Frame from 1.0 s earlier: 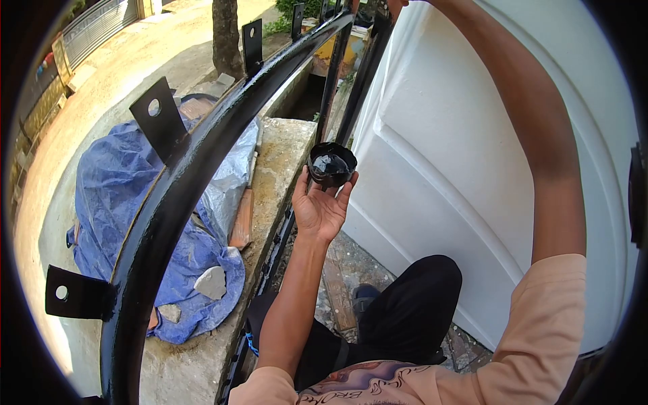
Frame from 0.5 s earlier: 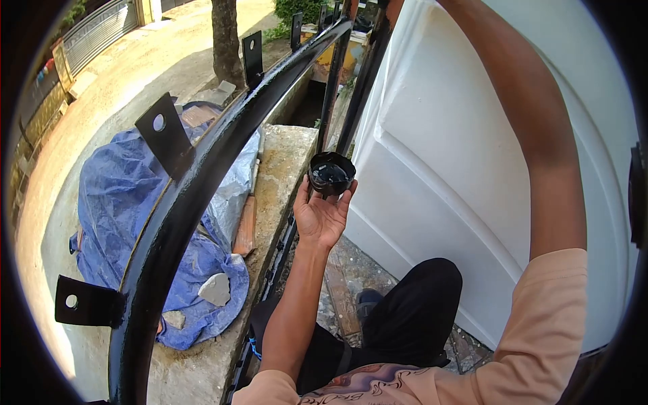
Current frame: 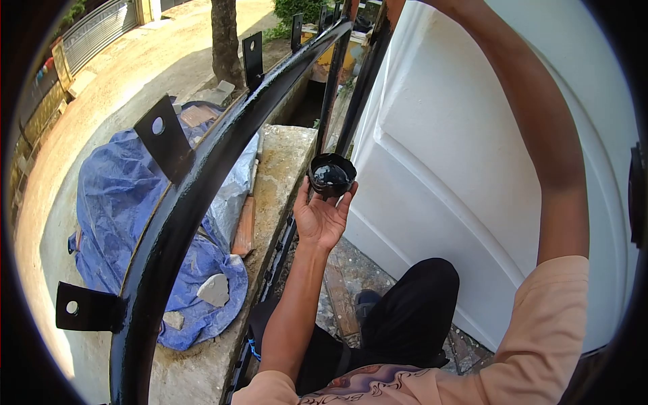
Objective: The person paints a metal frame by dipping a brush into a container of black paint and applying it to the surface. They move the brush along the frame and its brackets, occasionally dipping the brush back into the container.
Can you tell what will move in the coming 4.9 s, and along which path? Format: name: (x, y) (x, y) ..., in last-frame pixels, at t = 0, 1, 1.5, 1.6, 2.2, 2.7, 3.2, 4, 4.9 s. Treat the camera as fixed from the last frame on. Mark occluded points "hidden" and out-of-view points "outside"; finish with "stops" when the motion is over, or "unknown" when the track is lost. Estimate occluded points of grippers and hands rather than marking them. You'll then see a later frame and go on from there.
small black paint container: hidden (330, 177) (338, 154) (337, 143) (347, 90) (368, 59) (373, 48) (369, 59) (332, 153)
paintbrush with black bristles: hidden (388, 30) (375, 32) (380, 55) (386, 45) (394, 21) (392, 18) hidden hidden

